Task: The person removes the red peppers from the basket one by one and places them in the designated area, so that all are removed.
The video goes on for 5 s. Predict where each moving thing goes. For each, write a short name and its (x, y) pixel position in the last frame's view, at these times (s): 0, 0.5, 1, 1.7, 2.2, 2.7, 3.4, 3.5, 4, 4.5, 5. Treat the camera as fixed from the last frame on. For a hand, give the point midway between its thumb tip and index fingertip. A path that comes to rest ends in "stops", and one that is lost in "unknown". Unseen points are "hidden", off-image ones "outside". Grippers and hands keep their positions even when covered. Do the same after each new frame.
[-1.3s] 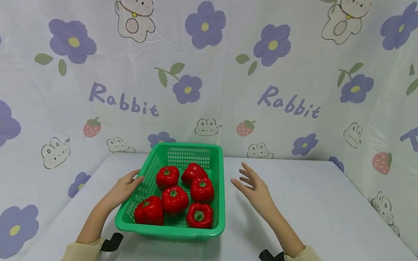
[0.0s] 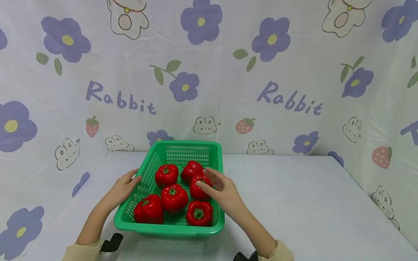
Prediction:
right hand: (206, 171) (197, 174) (182, 177) (170, 186) (165, 188) (161, 191) (160, 192) (160, 192) (160, 196) (163, 198) (162, 203)

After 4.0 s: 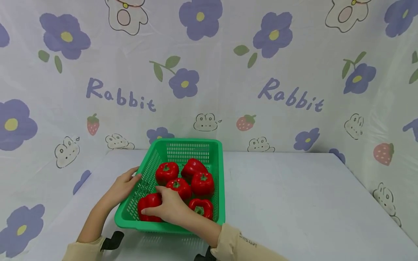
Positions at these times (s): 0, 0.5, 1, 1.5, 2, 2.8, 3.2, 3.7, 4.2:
red bell pepper: (150, 207) (152, 208) (152, 208) (153, 207) (153, 208) (153, 208) (153, 207) (156, 204) (166, 196)
right hand: (159, 192) (162, 194) (162, 199) (165, 196) (168, 194) (167, 197) (167, 193) (171, 188) (179, 181)

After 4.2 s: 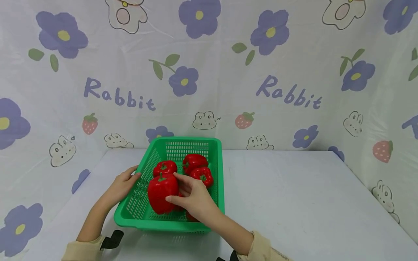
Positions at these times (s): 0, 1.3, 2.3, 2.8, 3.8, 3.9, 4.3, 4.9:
red bell pepper: (164, 193) (231, 158) (252, 170) (251, 173) (251, 174) (250, 174) (249, 175) (251, 179)
right hand: (177, 178) (240, 153) (258, 163) (257, 165) (257, 168) (257, 169) (256, 168) (256, 164)

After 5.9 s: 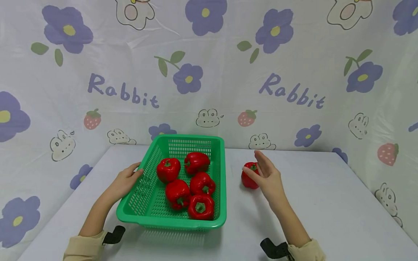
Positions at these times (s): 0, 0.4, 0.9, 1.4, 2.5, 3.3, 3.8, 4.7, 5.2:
right hand: (250, 156) (241, 160) (228, 163) (214, 171) (200, 193) (199, 196) (199, 198) stops

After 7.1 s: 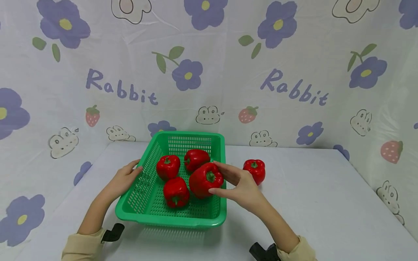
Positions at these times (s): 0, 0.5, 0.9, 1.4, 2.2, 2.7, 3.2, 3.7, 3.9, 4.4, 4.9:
red bell pepper: (206, 180) (229, 163) (252, 157) (276, 158) (282, 174) stops
right hand: (216, 171) (239, 160) (260, 154) (282, 153) (284, 166) (281, 169) (279, 168) (276, 166) (275, 165) (276, 165) (274, 159)

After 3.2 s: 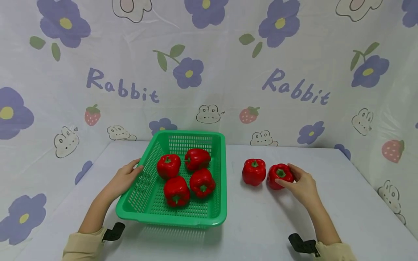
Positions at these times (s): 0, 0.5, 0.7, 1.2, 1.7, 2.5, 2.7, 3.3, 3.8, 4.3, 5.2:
right hand: (279, 168) (277, 166) (276, 165) (276, 165) (275, 159) (251, 154) (244, 155) (215, 163) (193, 173) (184, 180) (178, 186)

